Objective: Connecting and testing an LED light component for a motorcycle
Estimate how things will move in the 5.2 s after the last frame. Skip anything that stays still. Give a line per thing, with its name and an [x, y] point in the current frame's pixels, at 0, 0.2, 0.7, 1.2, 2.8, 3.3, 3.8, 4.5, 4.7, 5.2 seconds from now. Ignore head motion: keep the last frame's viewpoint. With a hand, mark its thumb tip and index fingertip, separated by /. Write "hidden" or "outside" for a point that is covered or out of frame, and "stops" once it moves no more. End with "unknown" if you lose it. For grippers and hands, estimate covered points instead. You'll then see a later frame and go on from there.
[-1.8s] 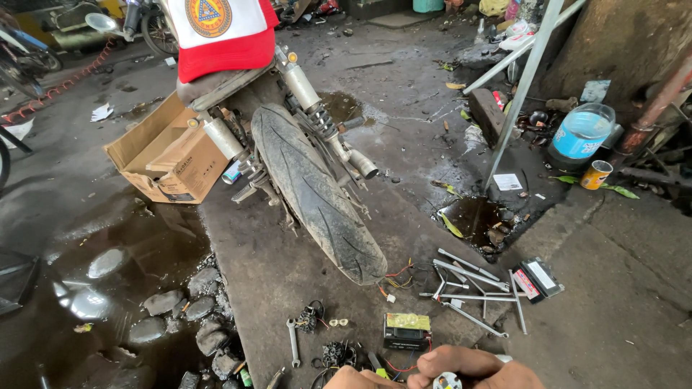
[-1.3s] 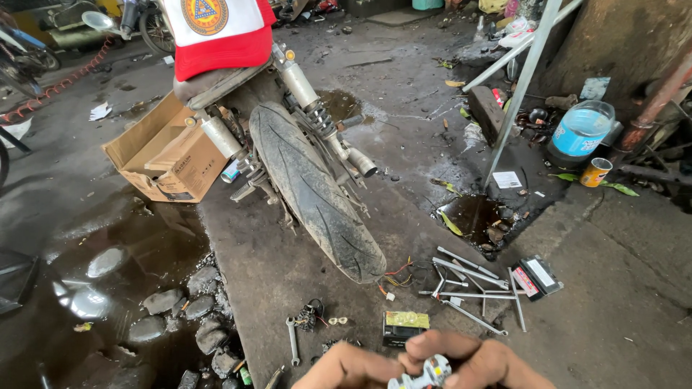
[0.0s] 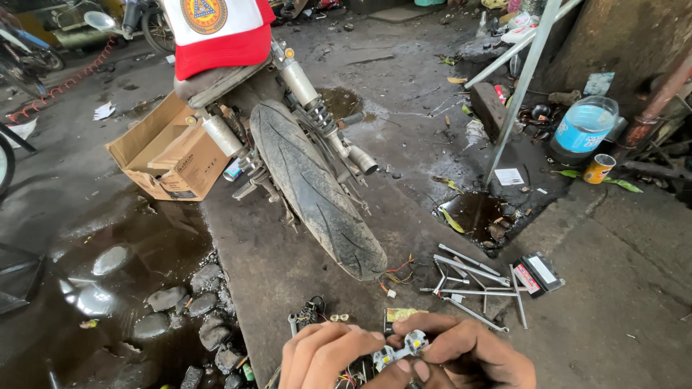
twin round LED module with wires: [400, 351] [404, 356] [374, 347] [364, 342] [344, 254] [372, 277] [368, 314] [392, 316] stops
left hand: [404, 352]/[381, 339] [389, 372]/[381, 314] [382, 364]/[371, 331] [370, 352]/[360, 321] [348, 265]/[343, 266] [370, 293]/[371, 293] [370, 322]/[367, 328] [390, 323]/[391, 329] [392, 328]/[389, 329] [401, 329]/[389, 329]
right hand: [410, 361]/[430, 369] [414, 372]/[429, 380] [400, 376]/[385, 379] outside unknown

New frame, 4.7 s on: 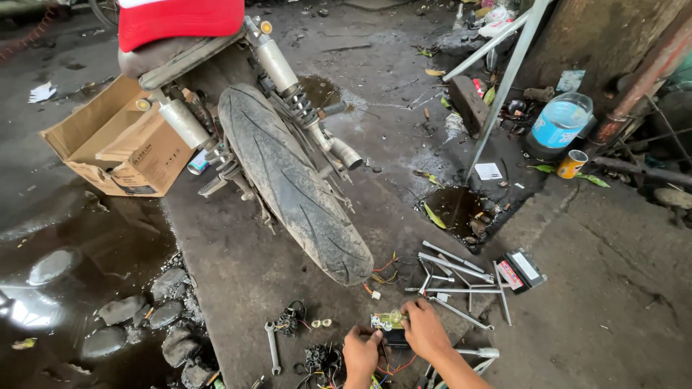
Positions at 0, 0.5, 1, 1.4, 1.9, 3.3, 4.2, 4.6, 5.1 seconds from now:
twin round LED module with wires: [378, 321] [378, 321] [378, 321] [378, 322] [378, 322] [372, 315] [346, 312] stops
red battery lead wire: [403, 367] [403, 367] [403, 367] [403, 367] [401, 367] [402, 369] [387, 373] [384, 368] [397, 367]
left hand: [379, 334]/[376, 335] [388, 335]/[376, 335] [389, 336]/[375, 335] [389, 337]/[375, 335] [388, 346]/[369, 329] [373, 342]/[373, 335] [368, 329]/[358, 329] [371, 333]/[359, 327] [374, 335]/[361, 331]
right hand: [403, 321]/[403, 313] [386, 324]/[384, 316] [382, 324]/[384, 313] [407, 337]/[408, 341] [419, 364]/[401, 349] [396, 325]/[401, 316] [397, 379]/[387, 359] [391, 363]/[389, 357] [414, 360]/[413, 364]

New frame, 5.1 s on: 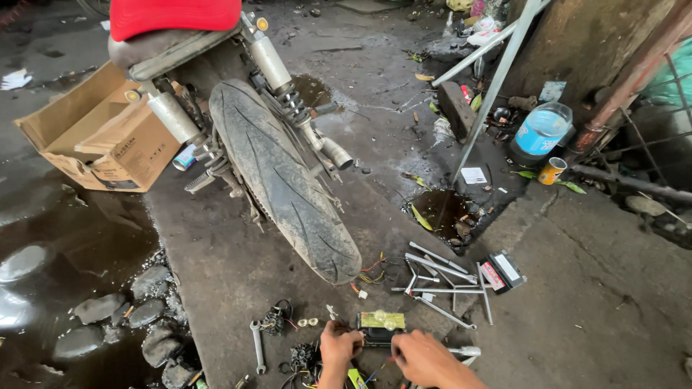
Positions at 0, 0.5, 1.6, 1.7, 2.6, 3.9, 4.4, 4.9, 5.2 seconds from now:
right hand: [400, 357]/[399, 361] [385, 362]/[388, 358] [383, 359]/[380, 354] [382, 357]/[378, 353] [388, 358]/[379, 347] [385, 361]/[387, 362] [380, 356]/[377, 351] stops

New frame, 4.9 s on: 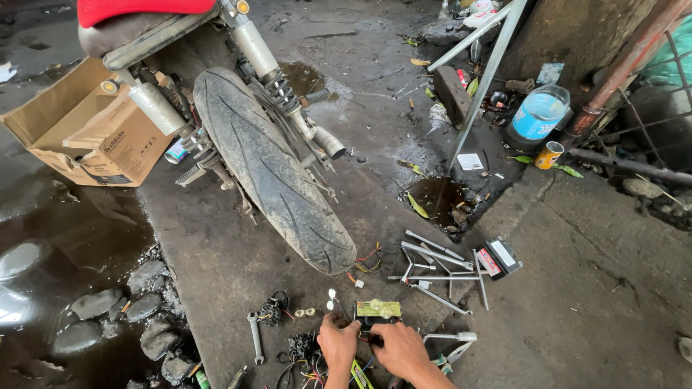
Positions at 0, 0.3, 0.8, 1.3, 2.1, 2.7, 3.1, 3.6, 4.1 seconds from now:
twin round LED module with wires: [331, 299] [331, 299] [330, 299] [332, 293] [337, 294] [347, 292] stops
red battery lead wire: [371, 358] [371, 358] [371, 357] [374, 321] [366, 310] hidden hidden hidden hidden
right hand: [376, 345]/[374, 345] [375, 346]/[373, 345] [378, 343]/[373, 340] [385, 325]/[381, 327] [368, 311]/[369, 312] [362, 308]/[360, 308] [364, 318]/[352, 311] [365, 320]/[352, 311] [367, 328]/[351, 311]

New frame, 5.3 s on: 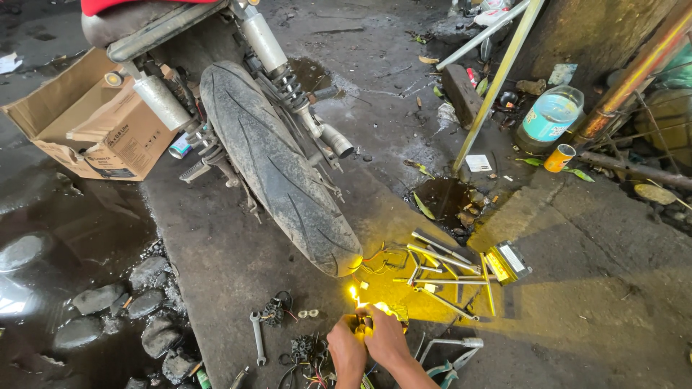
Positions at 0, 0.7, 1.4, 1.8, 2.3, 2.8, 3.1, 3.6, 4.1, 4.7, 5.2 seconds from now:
right hand: [373, 333]/[356, 316] [368, 322]/[357, 310] [366, 324]/[359, 313] [366, 327]/[359, 315] [366, 324]/[359, 312] [369, 323]/[362, 310] [369, 324]/[362, 314] [367, 322]/[358, 302] stops

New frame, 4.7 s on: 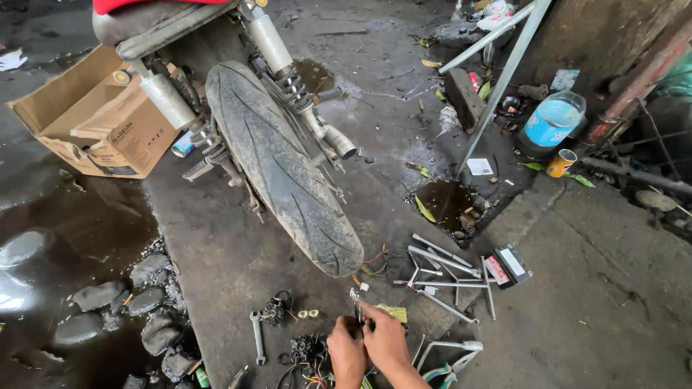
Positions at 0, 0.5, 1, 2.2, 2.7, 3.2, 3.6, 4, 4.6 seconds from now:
twin round LED module with wires: [355, 295] [355, 295] [355, 295] [356, 295] [355, 295] [359, 294] [353, 286] [415, 262] [512, 374]
left hand: [360, 326]/[357, 322] [359, 328]/[357, 322] [359, 326]/[357, 323] [358, 328]/[357, 324] [360, 327]/[358, 322] [357, 331]/[358, 322] [366, 324]/[365, 316] [454, 350]/[443, 340] outside
right hand: [369, 324]/[359, 301] [370, 321]/[362, 299] [369, 324]/[362, 301] [368, 325]/[361, 304] [370, 339]/[374, 341] [371, 317]/[365, 296] [395, 325]/[389, 301] [415, 321]/[402, 306] outside

